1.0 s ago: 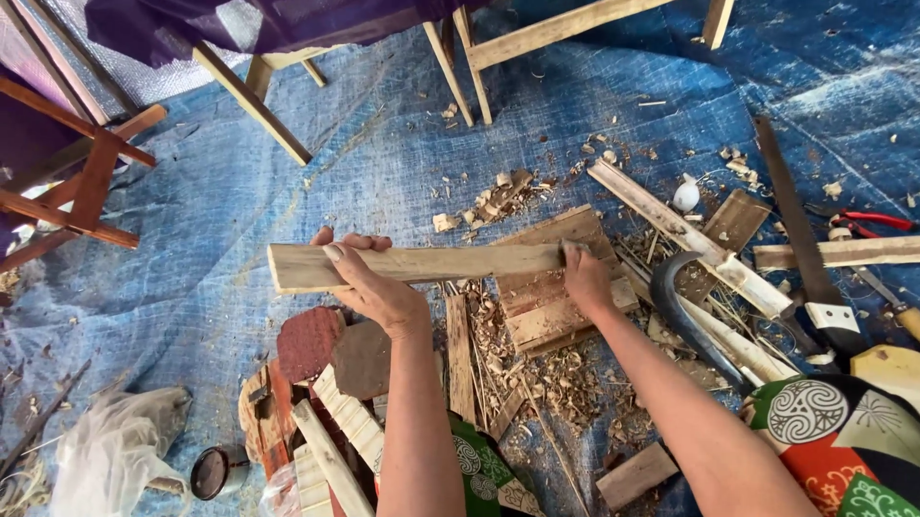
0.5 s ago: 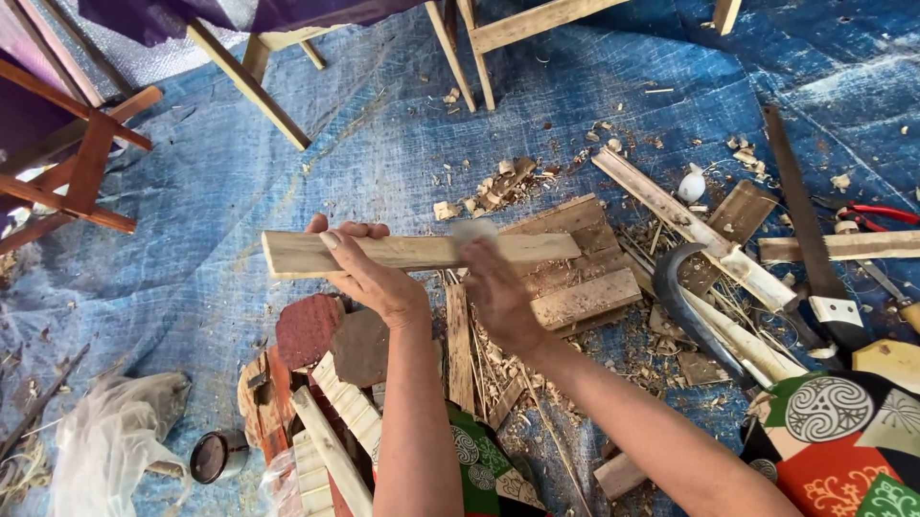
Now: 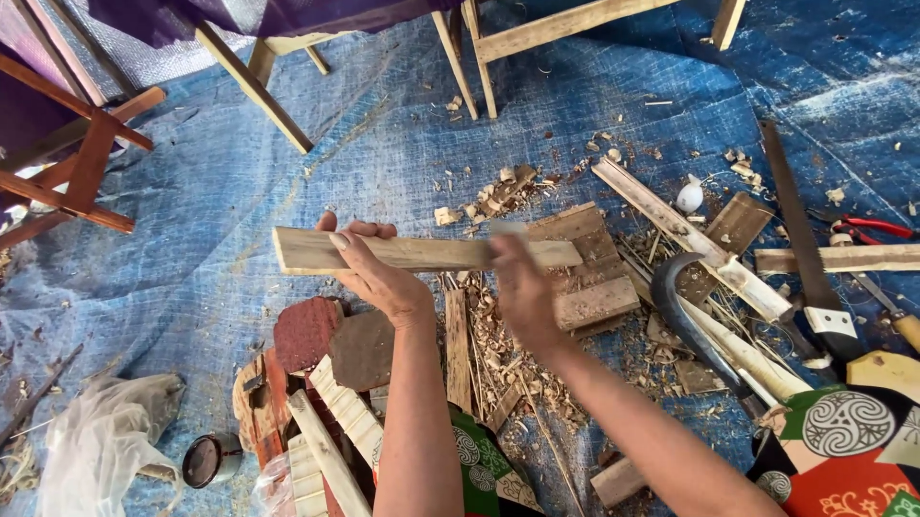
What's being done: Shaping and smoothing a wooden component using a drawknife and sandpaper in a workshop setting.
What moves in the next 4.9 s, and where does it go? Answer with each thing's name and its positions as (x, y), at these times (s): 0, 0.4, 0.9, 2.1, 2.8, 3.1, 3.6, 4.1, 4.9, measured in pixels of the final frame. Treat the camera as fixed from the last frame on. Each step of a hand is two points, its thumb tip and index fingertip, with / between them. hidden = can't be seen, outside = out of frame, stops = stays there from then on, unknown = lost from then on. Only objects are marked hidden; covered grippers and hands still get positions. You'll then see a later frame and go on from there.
small sandpaper piece, grey-backed: (507, 237) (532, 246) (448, 235) (564, 249) (565, 248) (456, 236) (558, 243) (570, 250) (580, 249)
left hand: (335, 232)/(326, 213) (339, 234)/(332, 214) (339, 235)/(334, 209) (329, 237)/(337, 210) (331, 234)/(339, 208) (329, 234)/(340, 206) (333, 233)/(347, 204) (334, 234)/(348, 207) (323, 238)/(333, 208)
right hand: (498, 259)/(494, 234) (515, 270)/(513, 249) (448, 275)/(438, 243) (553, 242)/(544, 252) (547, 247)/(541, 242) (449, 278)/(439, 245) (548, 231)/(542, 234) (557, 244)/(551, 243) (575, 255)/(570, 258)

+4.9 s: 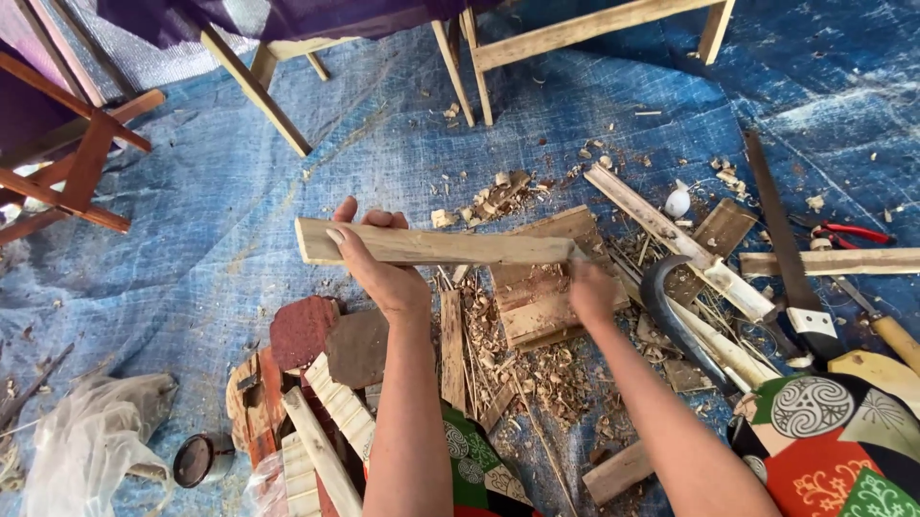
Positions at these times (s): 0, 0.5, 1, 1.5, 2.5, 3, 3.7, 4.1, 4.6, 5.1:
pale tapered wooden slat: (434, 247) (451, 236) (445, 243) (438, 247) (430, 249) (440, 248) (427, 255) (453, 263) (449, 266) (440, 263)
small sandpaper piece, grey-backed: (578, 254) (581, 257) (472, 229) (581, 253) (555, 245) (530, 236) (547, 251) (474, 258) (586, 279) (537, 255)
left hand: (334, 232)/(343, 205) (380, 221)/(361, 190) (390, 220)/(366, 226) (361, 220)/(349, 225) (348, 223)/(333, 225) (363, 218)/(351, 211) (311, 244)/(304, 222) (322, 252)/(332, 200) (283, 271)/(323, 201) (283, 253)/(316, 244)
right hand: (573, 260)/(567, 264) (613, 241)/(600, 247) (478, 275)/(467, 242) (570, 275)/(566, 245) (558, 268)/(546, 242) (517, 257)/(510, 235) (552, 275)/(548, 238) (486, 302)/(465, 268) (577, 295)/(584, 261) (542, 281)/(533, 248)

